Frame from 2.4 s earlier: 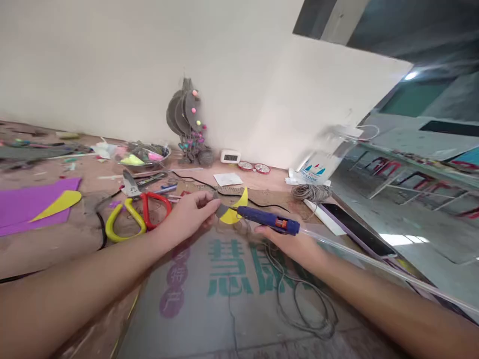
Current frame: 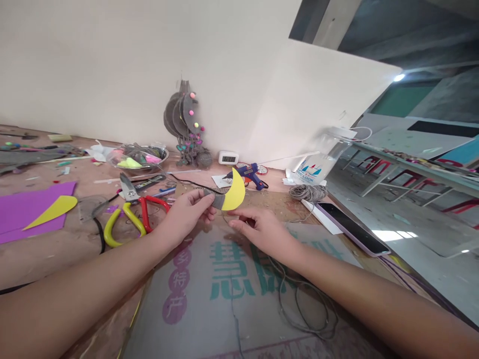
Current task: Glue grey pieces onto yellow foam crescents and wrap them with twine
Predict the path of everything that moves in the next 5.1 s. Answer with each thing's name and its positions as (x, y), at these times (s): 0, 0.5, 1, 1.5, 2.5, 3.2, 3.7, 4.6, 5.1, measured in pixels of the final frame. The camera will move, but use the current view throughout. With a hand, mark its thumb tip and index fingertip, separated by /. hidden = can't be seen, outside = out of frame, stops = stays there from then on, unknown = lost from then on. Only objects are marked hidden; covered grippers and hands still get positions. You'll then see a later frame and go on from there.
yellow foam crescent with grey twine-wrapped end: (234, 194) (237, 192) (232, 190) (237, 190) (230, 188) (230, 188) (236, 190) (236, 203) (237, 221)
long loose strand of grey twine: (301, 297) (301, 297) (303, 298) (303, 298) (303, 298) (304, 300) (304, 300) (307, 306) (306, 306)
left hand: (218, 195)/(211, 206) (222, 199)/(216, 208) (219, 195)/(213, 204) (222, 199)/(217, 206) (218, 195)/(213, 202) (218, 194)/(213, 202) (221, 196)/(213, 205) (226, 212)/(228, 200) (236, 232)/(231, 217)
right hand: (230, 222)/(225, 219) (231, 212)/(227, 219) (238, 222)/(237, 231) (231, 215)/(228, 214) (243, 215)/(244, 216) (270, 195)/(271, 212) (233, 228)/(231, 211) (235, 240)/(242, 229) (258, 214)/(249, 217)

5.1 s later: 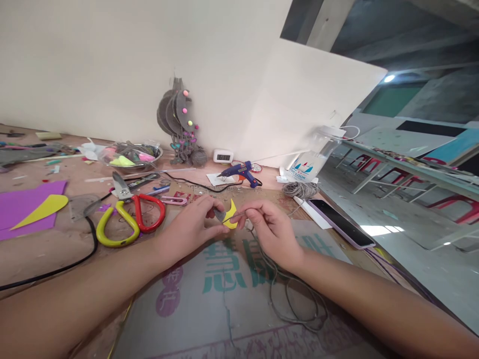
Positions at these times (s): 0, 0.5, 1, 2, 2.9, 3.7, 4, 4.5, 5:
yellow foam crescent with grey twine-wrapped end: (230, 216) (233, 217) (234, 215) (237, 225) (238, 216) (249, 232) (242, 231) (236, 223) (234, 231)
left hand: (228, 228)/(224, 213) (226, 223)/(222, 212) (224, 225)/(224, 216) (228, 231)/(224, 220) (229, 226)/(221, 216) (232, 238)/(227, 224) (224, 207)/(222, 221) (215, 203)/(218, 195) (217, 207)/(220, 198)
right hand: (249, 209)/(240, 212) (253, 191)/(252, 197) (252, 192)/(252, 198) (248, 196)/(249, 203) (248, 200)/(247, 204) (246, 200)/(247, 203) (246, 201)/(240, 201) (245, 204)/(237, 186) (243, 202)/(237, 199)

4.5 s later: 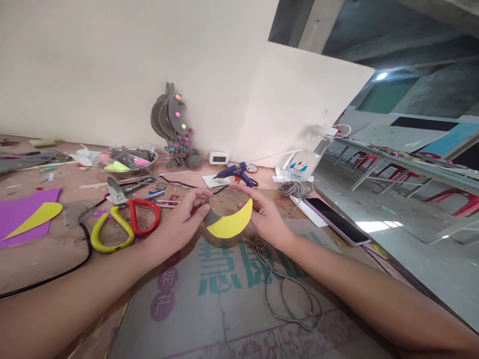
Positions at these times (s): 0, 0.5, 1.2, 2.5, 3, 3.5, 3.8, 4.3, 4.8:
yellow foam crescent with grey twine-wrapped end: (230, 224) (229, 232) (227, 236) (223, 230) (222, 230) (223, 229) (222, 227) (214, 220) (217, 216)
left hand: (209, 205)/(212, 196) (211, 209)/(214, 200) (211, 210)/(211, 204) (213, 207)/(208, 204) (211, 206)/(206, 205) (210, 206)/(208, 204) (208, 203)/(207, 202) (200, 195)/(198, 192) (207, 198)/(205, 208)
right hand: (238, 205)/(231, 187) (236, 203)/(231, 200) (224, 224)/(223, 226) unknown

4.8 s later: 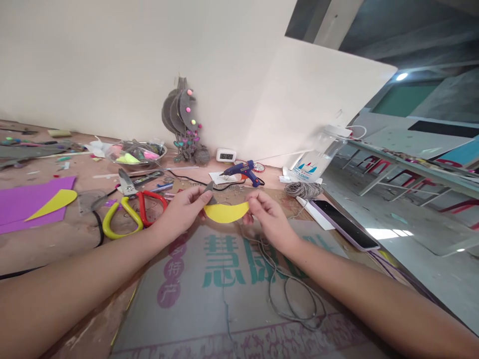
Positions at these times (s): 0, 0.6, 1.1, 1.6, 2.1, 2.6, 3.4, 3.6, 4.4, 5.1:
yellow foam crescent with grey twine-wrapped end: (225, 212) (229, 228) (230, 234) (236, 227) (231, 210) (235, 210) (238, 207) (238, 207) (243, 218) (243, 219)
left hand: (215, 193)/(212, 203) (220, 201)/(215, 210) (224, 209)/(218, 219) (223, 206)/(218, 217) (217, 195)/(216, 204) (222, 204)/(213, 215) (218, 198)/(214, 210) (216, 197)/(214, 209) (223, 204)/(217, 217) (224, 212)/(215, 223)
right hand: (251, 197)/(249, 204) (230, 218)/(226, 205) (229, 217)/(229, 220) (233, 210)/(232, 212) (235, 208)/(239, 222) (236, 208)/(237, 217) (240, 204)/(239, 214) (241, 204)/(239, 214) (245, 196)/(247, 204) (255, 183)/(253, 183)

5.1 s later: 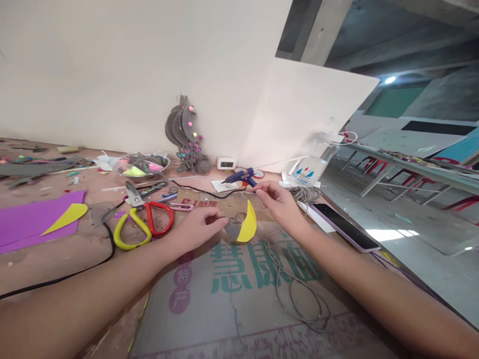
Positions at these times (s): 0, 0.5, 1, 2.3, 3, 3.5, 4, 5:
yellow foam crescent with grey twine-wrapped end: (246, 226) (243, 233) (242, 234) (250, 213) (250, 213) (239, 202) (241, 200) (245, 200)
small pink thread snips: hidden hidden hidden (266, 207) (265, 206) (252, 218) (240, 226) (241, 224)
left hand: (229, 220)/(221, 231) (228, 221)/(227, 228) (227, 220)/(224, 228) (230, 221)/(221, 231) (228, 220)/(223, 231) (222, 211)/(217, 224) (225, 213)/(220, 224) (227, 217)/(226, 222)

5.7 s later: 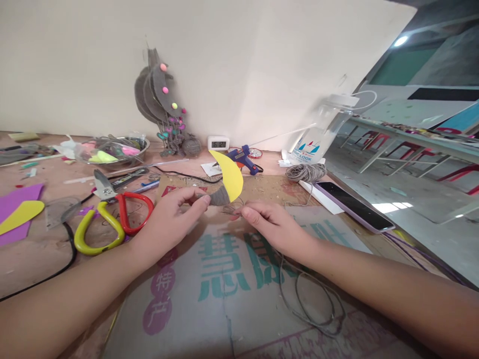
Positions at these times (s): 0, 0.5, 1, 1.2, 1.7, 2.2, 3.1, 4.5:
yellow foam crescent with grey twine-wrapped end: (231, 179) (235, 182) (244, 185) (242, 193) (229, 227) (228, 234) (229, 233) (225, 238)
small pink thread snips: (237, 212) (236, 211) (268, 190) (269, 207) (271, 235) (255, 227) (256, 221) (240, 208)
left hand: (209, 199)/(210, 208) (211, 202)/(212, 211) (214, 205)/(216, 207) (214, 204)/(217, 204) (213, 199)/(206, 215) (223, 212)/(222, 211) (212, 196)/(209, 219) (221, 218)/(222, 217)
right hand: (242, 211)/(238, 229) (241, 209)/(242, 226) (251, 198)/(256, 180) (254, 206)/(254, 201) (251, 218)/(247, 211) (236, 223)/(239, 232) (239, 223)/(240, 228) (244, 212)/(235, 205)

